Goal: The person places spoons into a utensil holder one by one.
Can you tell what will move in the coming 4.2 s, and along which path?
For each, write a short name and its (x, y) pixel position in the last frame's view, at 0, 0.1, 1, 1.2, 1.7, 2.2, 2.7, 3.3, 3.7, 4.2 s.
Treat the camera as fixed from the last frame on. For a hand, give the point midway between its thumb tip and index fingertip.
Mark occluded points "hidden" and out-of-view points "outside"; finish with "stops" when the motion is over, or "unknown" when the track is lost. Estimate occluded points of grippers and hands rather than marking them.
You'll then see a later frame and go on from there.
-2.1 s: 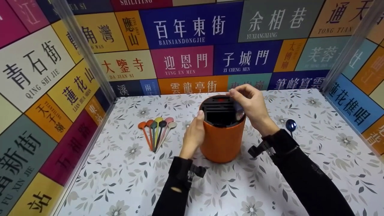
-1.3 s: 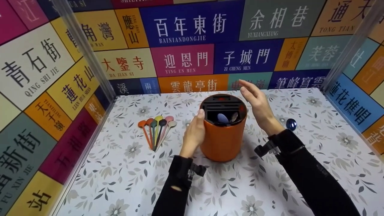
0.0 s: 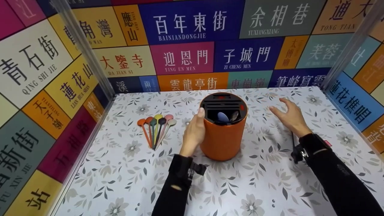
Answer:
shiny dark blue metal spoon: (293, 139) (293, 139) (286, 124) (283, 124) (304, 135) (266, 128) (259, 128) (260, 121) (269, 141) (267, 137)
right hand: (279, 100) (280, 102) (287, 120) (285, 120) (278, 123) (266, 128) (258, 128) (258, 120) (264, 114) (269, 110)

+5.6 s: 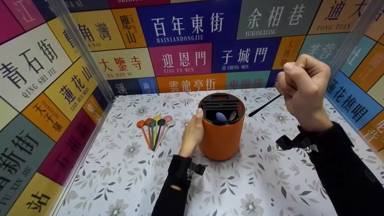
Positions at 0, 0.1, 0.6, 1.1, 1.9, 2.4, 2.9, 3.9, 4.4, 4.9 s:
shiny dark blue metal spoon: (269, 103) (267, 101) (252, 103) (241, 110) (236, 108) (239, 112) stops
right hand: (296, 73) (297, 72) (274, 75) (248, 87) (229, 89) (238, 82) (244, 88) (236, 103) stops

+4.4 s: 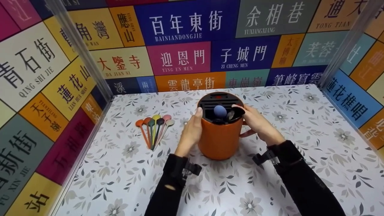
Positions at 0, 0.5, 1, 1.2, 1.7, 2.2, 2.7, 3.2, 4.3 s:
off-white spoon: (164, 130) (164, 130) hidden hidden hidden (176, 122) (172, 123) (184, 122) (183, 139)
left hand: (204, 108) (196, 107) (185, 114) (181, 116) (182, 119) (183, 124) (187, 128) (192, 124) (191, 113)

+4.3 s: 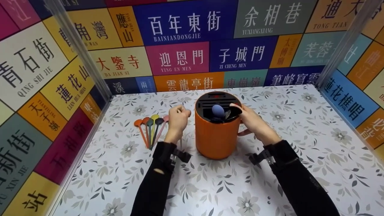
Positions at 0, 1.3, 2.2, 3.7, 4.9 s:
off-white spoon: (181, 138) (187, 118) (198, 110) (215, 118) (215, 118)
left hand: (189, 113) (187, 95) (197, 88) (206, 84) (187, 101)

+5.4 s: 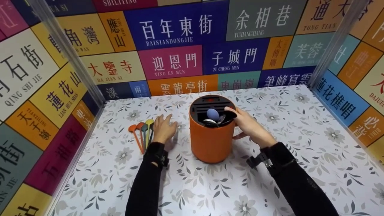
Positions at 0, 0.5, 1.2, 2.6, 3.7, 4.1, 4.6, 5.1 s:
pink spoon: hidden hidden (162, 123) (179, 123) (179, 140) (180, 135) (182, 131) (182, 116)
left hand: (178, 115) (175, 126) (175, 133) (186, 123) (181, 115) (181, 110) (181, 104) (177, 95)

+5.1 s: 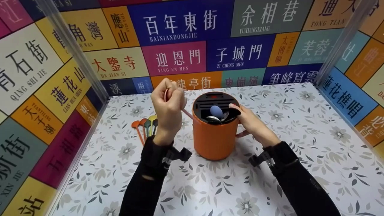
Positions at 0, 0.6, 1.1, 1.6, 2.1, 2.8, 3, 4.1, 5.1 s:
pink spoon: (185, 112) (193, 110) (200, 114) (196, 98) (197, 100) hidden hidden (204, 113) (204, 113)
left hand: (181, 91) (185, 89) (195, 92) (204, 94) (208, 95) (205, 82) (204, 83) (177, 92) (157, 109)

